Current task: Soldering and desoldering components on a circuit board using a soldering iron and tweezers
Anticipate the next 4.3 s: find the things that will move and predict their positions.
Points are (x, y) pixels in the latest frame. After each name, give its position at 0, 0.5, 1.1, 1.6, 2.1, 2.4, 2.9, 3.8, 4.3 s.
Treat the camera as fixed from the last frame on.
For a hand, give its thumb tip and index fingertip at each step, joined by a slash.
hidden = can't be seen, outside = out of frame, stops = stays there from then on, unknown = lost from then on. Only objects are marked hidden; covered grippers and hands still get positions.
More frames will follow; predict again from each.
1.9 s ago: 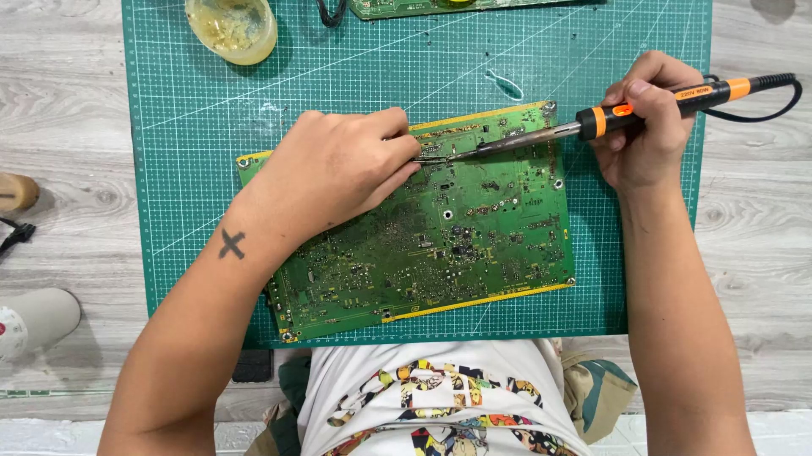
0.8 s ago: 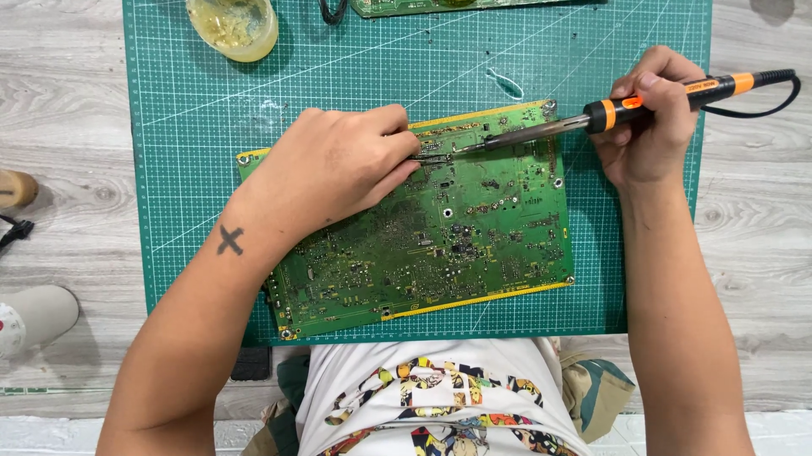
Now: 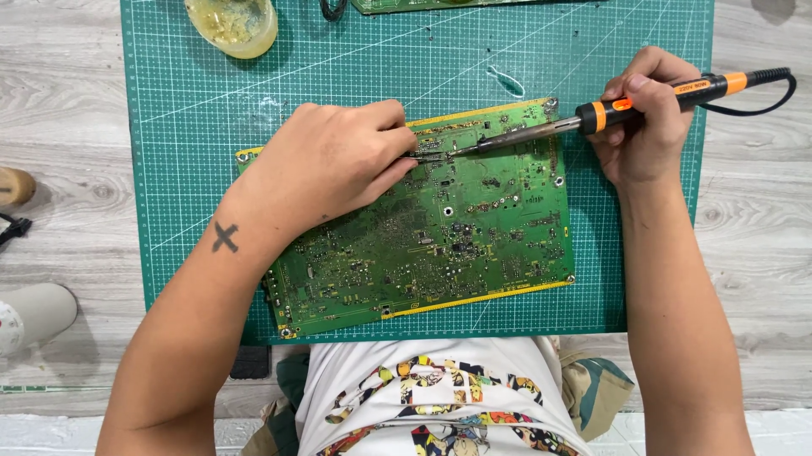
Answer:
black and orange soldering iron: (609, 114) (614, 112) (684, 169) (659, 190) (659, 189) (660, 191) (662, 196) (667, 204) (683, 201)
metal tweezers: (422, 156) (423, 156) (454, 190) (476, 203) (475, 203) (473, 203) (472, 202) (464, 199) (470, 202)
left hand: (411, 157)/(377, 156) (410, 159)/(378, 157) (444, 192)/(419, 186) (464, 204)/(432, 203) (462, 199)/(427, 204) (459, 200)/(428, 202) (458, 199)/(425, 201) (450, 203)/(425, 195) (456, 202)/(427, 201)
right hand: (631, 78)/(623, 104) (635, 78)/(627, 100) (722, 136)/(708, 159) (682, 162)/(673, 185) (681, 162)/(674, 181) (680, 165)/(673, 184) (685, 171)/(681, 192) (691, 182)/(676, 190) (719, 180)/(698, 183)

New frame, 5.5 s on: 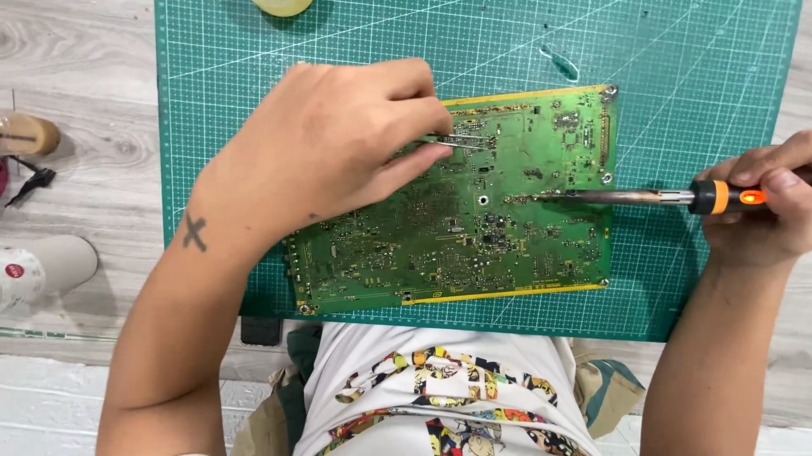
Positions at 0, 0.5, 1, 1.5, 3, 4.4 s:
metal tweezers: (447, 141) (447, 150) (461, 157) (458, 158) (498, 184) (506, 190)
left hand: (442, 145)/(422, 134) (443, 153)/(428, 143) (453, 159)/(439, 149) (452, 157)/(438, 148) (483, 183)/(458, 175) (489, 188)/(462, 181)
right hand: (773, 175)/(753, 184) (764, 179)/(750, 186) (764, 171)/(740, 180) (772, 174)/(746, 182) (774, 169)/(748, 181) (767, 159)/(750, 177)

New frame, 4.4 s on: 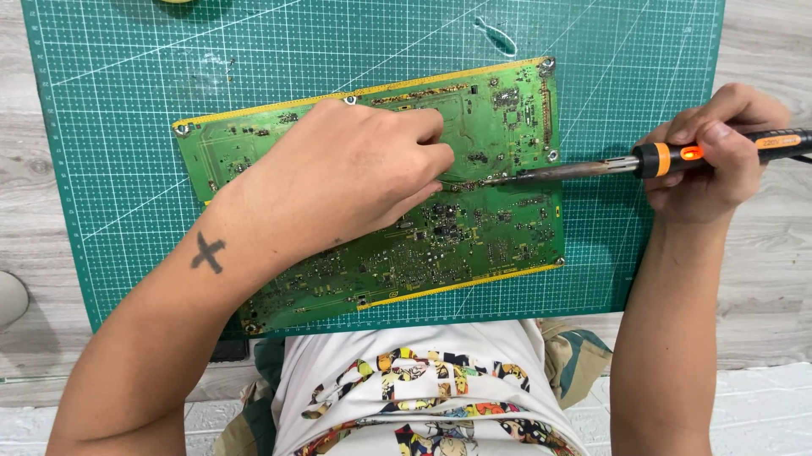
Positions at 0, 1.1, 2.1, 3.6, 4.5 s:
black and orange soldering iron: (674, 158) (672, 160) (675, 151) (671, 155) (637, 162)
metal tweezers: (448, 181) (448, 182) (444, 180) (427, 180) (425, 182)
left hand: (430, 180)/(400, 176) (429, 182)/(398, 175) (427, 183)/(398, 175) (414, 188)/(385, 177) (416, 189)/(387, 178)
right hand: (703, 125)/(689, 144) (701, 126)/(687, 146) (704, 119)/(690, 139) (703, 124)/(691, 141) (668, 132)/(656, 147)

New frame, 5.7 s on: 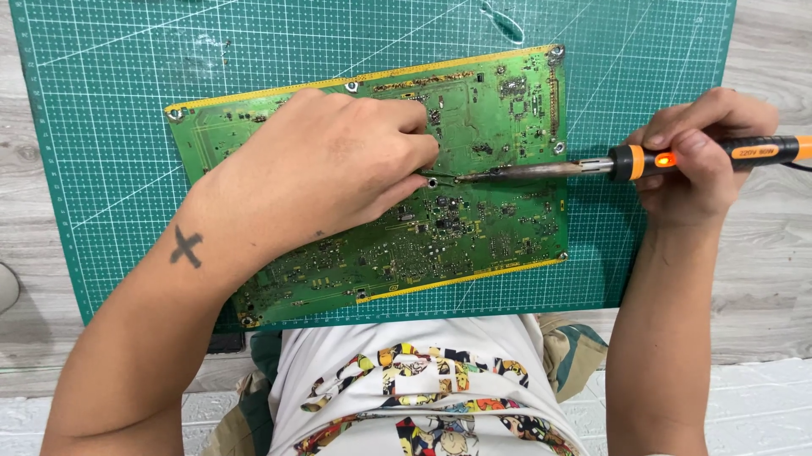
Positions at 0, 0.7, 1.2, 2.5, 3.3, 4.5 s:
black and orange soldering iron: (648, 161) (667, 151) (659, 166) (654, 157) (651, 156) (752, 39)
metal tweezers: (430, 174) (428, 173) (429, 174) (428, 175) (427, 175) (230, 38)
left hand: (418, 179)/(391, 170) (417, 177)/(389, 168) (418, 177)/(388, 168) (418, 180)/(388, 171) (415, 179)/(388, 170) (261, 50)/(242, 30)
right hand: (675, 134)/(662, 143) (717, 109)/(688, 135) (704, 122)/(689, 151) (699, 113)/(690, 140) (692, 111)/(684, 137) outside/(780, 32)

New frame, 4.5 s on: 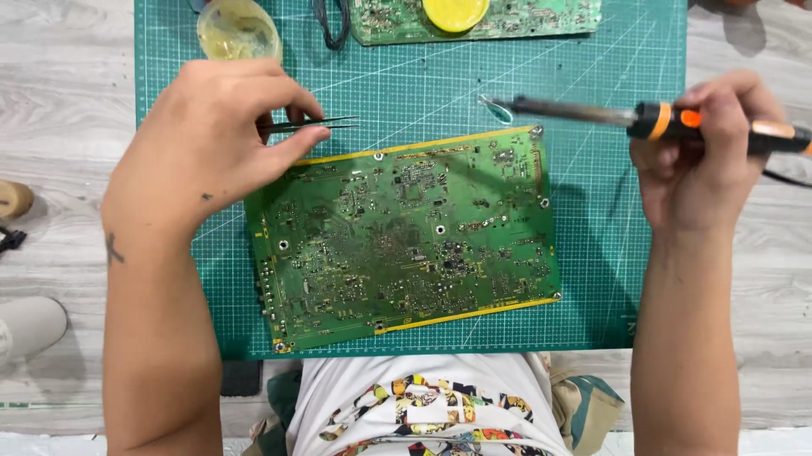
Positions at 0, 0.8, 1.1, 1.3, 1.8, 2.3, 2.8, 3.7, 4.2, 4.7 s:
green circuit board with yellow edges: (405, 238) (405, 238) (405, 238) (405, 238) (405, 238) (407, 239) (411, 242) (503, 176) (462, 253) (394, 278)
black and orange soldering iron: (672, 123) (574, 38) (571, 38) (574, 37) (573, 38) (628, 43) (668, 41) (737, 34) (726, 42) (698, 49)
metal tweezers: (304, 124) (330, 135) (330, 136) (331, 136) (331, 137) (368, 129) (390, 122) (473, 86) hidden hidden
left hand: (324, 132)/(312, 119) (344, 142)/(332, 136) (344, 142)/(332, 136) (345, 143)/(331, 138) (345, 144)/(334, 139) (382, 142)/(355, 151) (400, 146)/(390, 153) (440, 88)/(406, 91) (375, 239)/(409, 237) (384, 442)/(394, 382)
right hand: (712, 86)/(692, 118) (600, 9)/(598, 39) (600, 13)/(600, 41) (604, 10)/(602, 40) (605, 10)/(603, 44) (677, 19)/(642, 38) (724, 10)/(678, 39) (809, 7)/(740, 31) (793, 10)/(731, 40) (760, 14)/(706, 44)

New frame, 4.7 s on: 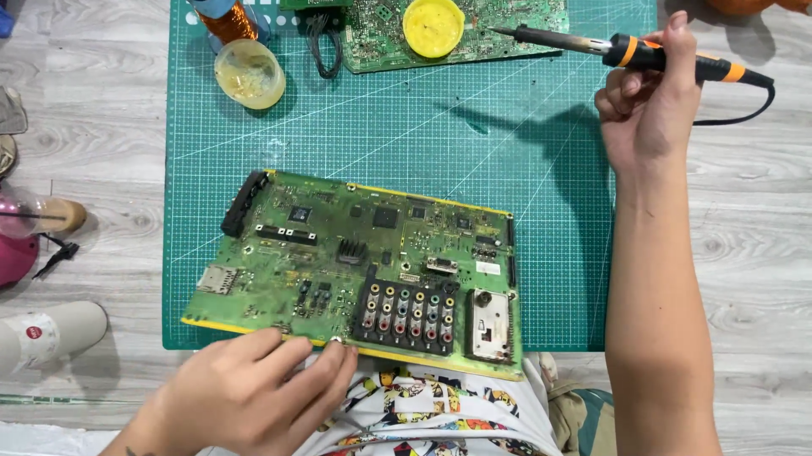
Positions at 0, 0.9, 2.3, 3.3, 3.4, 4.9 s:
green circuit board with yellow edges: (365, 263) (378, 219) (438, 215) (407, 169) (402, 162) (366, 172)
black and orange soldering iron: (639, 54) (602, 69) (617, 160) (681, 131) (696, 129) (698, 155)
metal tweezers: hidden (325, 324) (296, 143) (405, 20) outside hidden
left hand: (336, 394)/(353, 348) (332, 302)/(316, 306) (329, 159)/(304, 132) unknown
right hand: (685, 20)/(648, 49) (638, 29)/(609, 62) (650, 121)/(613, 147) (733, 108)/(689, 129) (748, 110)/(703, 136) (748, 132)/(701, 154)

